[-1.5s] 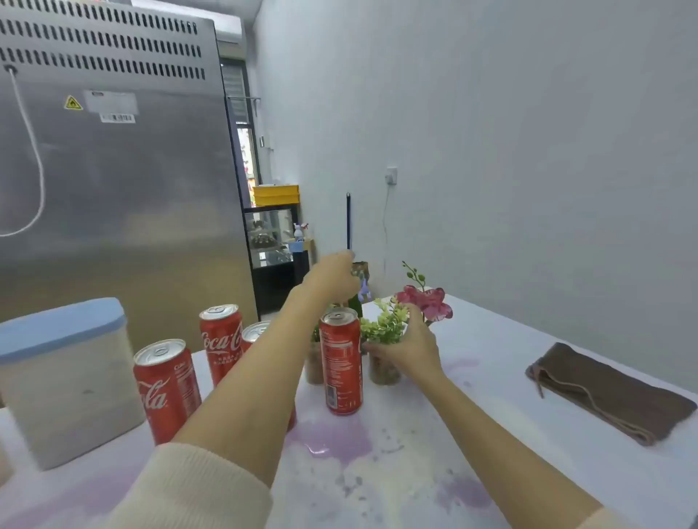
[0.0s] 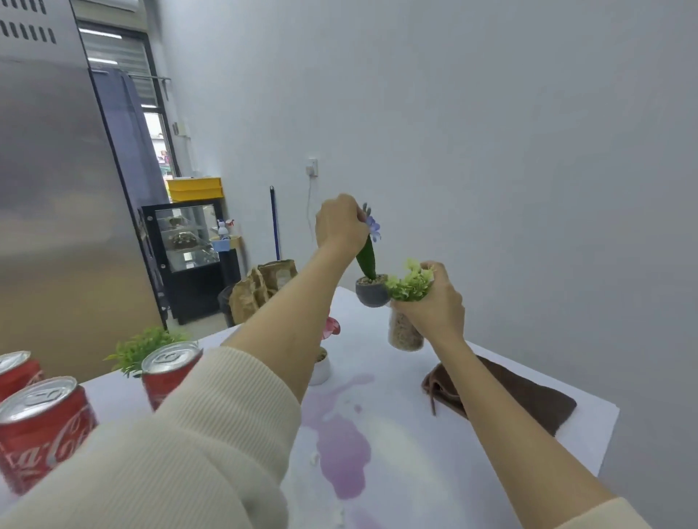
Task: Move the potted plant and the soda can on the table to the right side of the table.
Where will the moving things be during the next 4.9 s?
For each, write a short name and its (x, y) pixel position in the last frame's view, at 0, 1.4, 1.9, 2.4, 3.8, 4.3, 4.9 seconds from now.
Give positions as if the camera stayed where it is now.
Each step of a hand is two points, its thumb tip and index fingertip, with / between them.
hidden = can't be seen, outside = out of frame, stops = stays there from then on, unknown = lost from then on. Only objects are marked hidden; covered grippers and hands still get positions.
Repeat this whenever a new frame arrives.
blue flower in dark gray pot: (371, 273) (369, 289) stops
light green plant in brown pot: (408, 311) (418, 324) stops
pink flower in white pot: (324, 349) (307, 338) (324, 325) (354, 317) (384, 318) stops
dark green plant in brown pot: (140, 356) (140, 356) (153, 389) (284, 316) (336, 316) stops
red Coca-Cola can: (172, 376) (172, 376) (172, 376) hidden (183, 420) (189, 415) (202, 368)
red Coca-Cola can: (46, 438) (46, 438) (46, 438) (46, 438) (46, 438) (32, 492) (111, 395)
left hand: (355, 222)/(362, 223) (205, 286)/(199, 267) (175, 333)/(162, 318) (270, 271)/(271, 265) (153, 311)/(156, 291) (95, 398)/(112, 386) (156, 364)/(143, 326)
right hand: (391, 298)/(417, 267) (263, 337)/(306, 295) (322, 307)/(321, 307) (354, 304)/(354, 303) (127, 361)/(182, 297) (148, 414)/(166, 348) (177, 357)/(188, 301)

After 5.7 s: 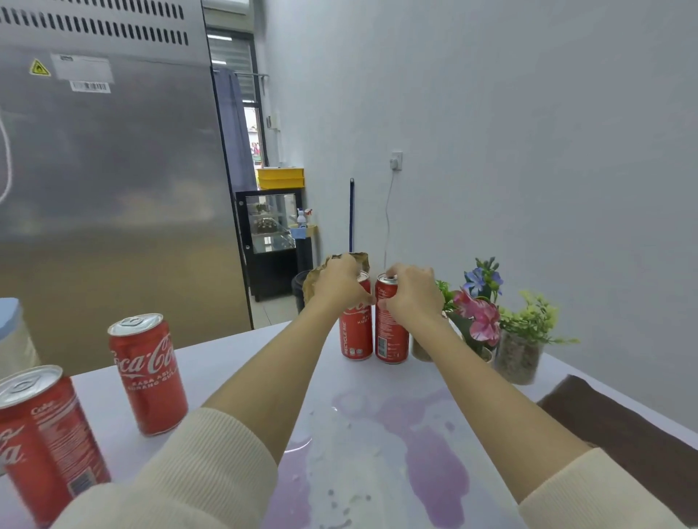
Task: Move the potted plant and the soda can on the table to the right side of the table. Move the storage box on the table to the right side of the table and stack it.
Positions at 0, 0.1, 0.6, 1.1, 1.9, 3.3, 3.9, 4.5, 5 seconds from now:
red Coca-Cola can: (148, 374) (148, 374) (148, 374) (132, 390) (301, 321) (312, 315) stops
red Coca-Cola can: (49, 445) (49, 445) (49, 445) (37, 470) (256, 301) (295, 312) stops
clear box with blue lid: (11, 338) (11, 338) (11, 338) (11, 338) (11, 338) outside (83, 359) (187, 336) (185, 339)
left hand: (377, 299)/(357, 273) (375, 299)/(359, 279) (270, 293)/(266, 255) (84, 425)/(68, 372) (268, 299)/(261, 257) outside (57, 333)/(81, 325) (180, 324)/(198, 294) outside
right hand: (382, 294)/(390, 274) (390, 290)/(390, 273) (294, 275)/(302, 241) (87, 376)/(105, 329) (281, 298)/(281, 276) outside/(10, 293) (102, 319)/(99, 300) (214, 301)/(211, 276) outside

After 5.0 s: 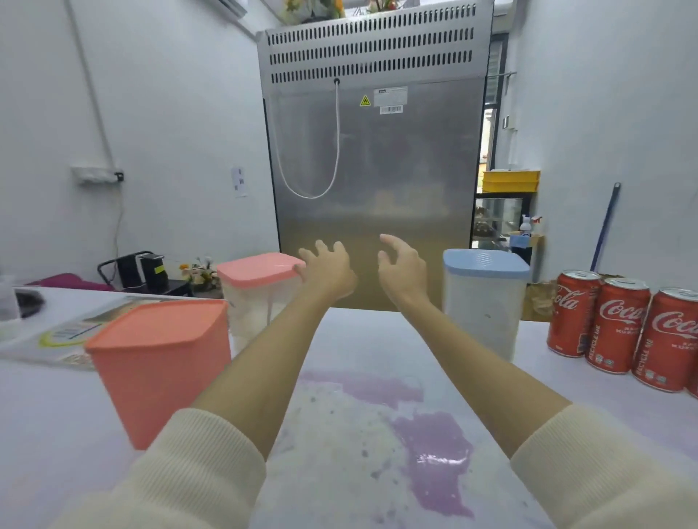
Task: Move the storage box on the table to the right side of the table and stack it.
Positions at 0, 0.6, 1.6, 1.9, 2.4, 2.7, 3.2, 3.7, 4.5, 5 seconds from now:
clear box with pink lid and spoon: (260, 297) (311, 301) (406, 298) stops
coral plastic storage box: (164, 369) (164, 369) (164, 369) (164, 369) (191, 363) (270, 265) (442, 198) (469, 216) (462, 224) (462, 224)
left hand: (339, 272)/(333, 246) (305, 269)/(300, 268) (328, 272)/(330, 238) (210, 289)/(206, 277) (159, 318)/(165, 310) (269, 237)/(258, 220) (446, 170)/(439, 144) (462, 189)/(448, 163) (603, 235)/(595, 185) unknown
right hand: (385, 251)/(383, 232) (322, 254)/(323, 252) (359, 269)/(362, 248) (259, 266)/(269, 263) (184, 375)/(214, 302) (277, 282)/(306, 221) (471, 185)/(505, 160) (488, 206)/(520, 171) (611, 246)/(657, 206) unknown

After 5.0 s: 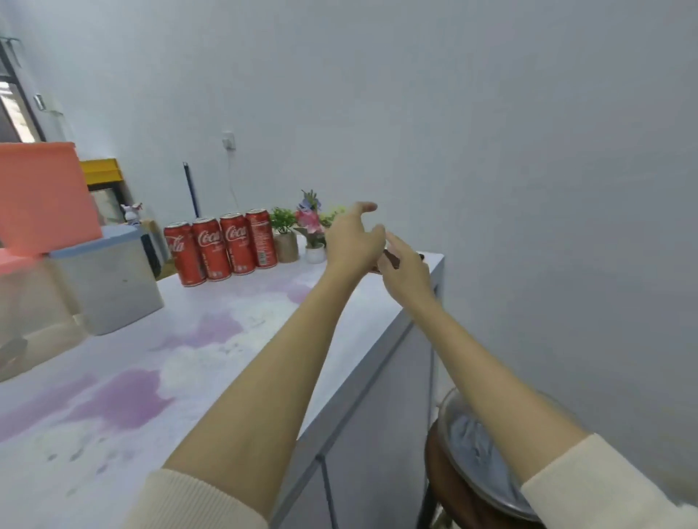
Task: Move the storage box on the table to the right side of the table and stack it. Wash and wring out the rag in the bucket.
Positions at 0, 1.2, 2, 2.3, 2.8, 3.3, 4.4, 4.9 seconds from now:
gray rag: (483, 453) (504, 470) (507, 471) (518, 423) (519, 388) (507, 458) (512, 447) (516, 414)
left hand: (378, 227)/(378, 204) (487, 428)/(479, 418) (486, 447)/(497, 423) (513, 411)/(526, 390) (512, 371)/(510, 365) (494, 439)/(502, 433) (497, 441)/(511, 420) (510, 418)/(515, 411)
right hand: (380, 252)/(382, 231) (526, 450)/(525, 443) (525, 454)/(519, 439) (513, 387)/(505, 379) (524, 368)/(530, 370) (514, 456)/(516, 450) (524, 449)/(520, 436) (527, 397)/(520, 403)

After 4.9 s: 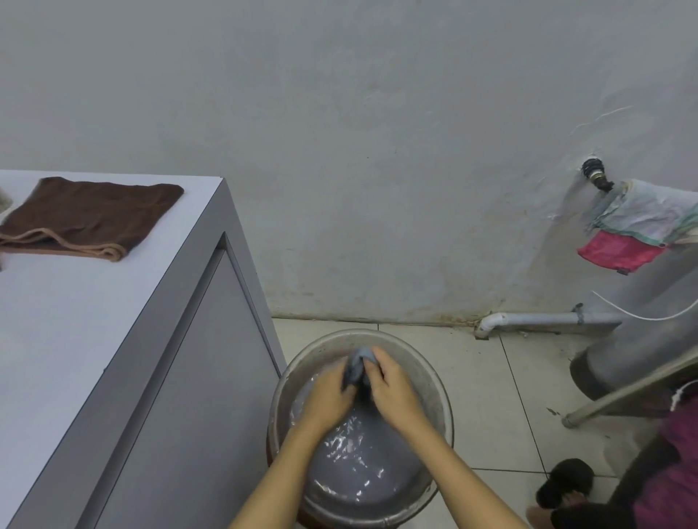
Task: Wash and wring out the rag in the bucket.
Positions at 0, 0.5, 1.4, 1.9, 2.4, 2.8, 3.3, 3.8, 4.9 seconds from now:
gray rag: (359, 373) (370, 333) (353, 387) (360, 359) (370, 388) (363, 381) (366, 409) (365, 369) (372, 377)
left hand: (353, 384)/(358, 369) (380, 306)/(370, 298) (381, 410)/(354, 360) (349, 345)/(362, 338) (357, 339)/(365, 357) (357, 328)/(378, 347) (396, 341)/(385, 372) (343, 301)/(390, 308) (379, 319)/(378, 355)
right hand: (368, 361)/(361, 369) (402, 291)/(386, 306) (351, 357)/(350, 375) (385, 367)/(370, 374) (349, 356)/(338, 366) (342, 376)/(336, 364) (345, 411)/(347, 403) (344, 380)/(339, 365) (363, 380)/(351, 390)

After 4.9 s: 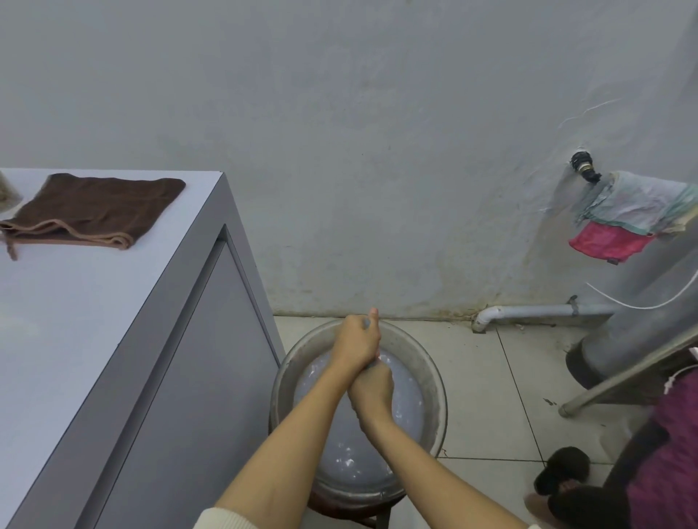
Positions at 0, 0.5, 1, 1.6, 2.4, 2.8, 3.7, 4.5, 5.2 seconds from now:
gray rag: (369, 360) (356, 347) (369, 357) (372, 354) (360, 356) (347, 396) (362, 354) (354, 350) (362, 366)
left hand: (374, 306)/(374, 340) (345, 278)/(388, 277) (399, 296)/(386, 326) (379, 324)/(377, 349) (353, 352)/(344, 321) (331, 392)/(333, 384) (354, 315)/(353, 306) (372, 379)/(364, 359) (358, 333)/(363, 346)

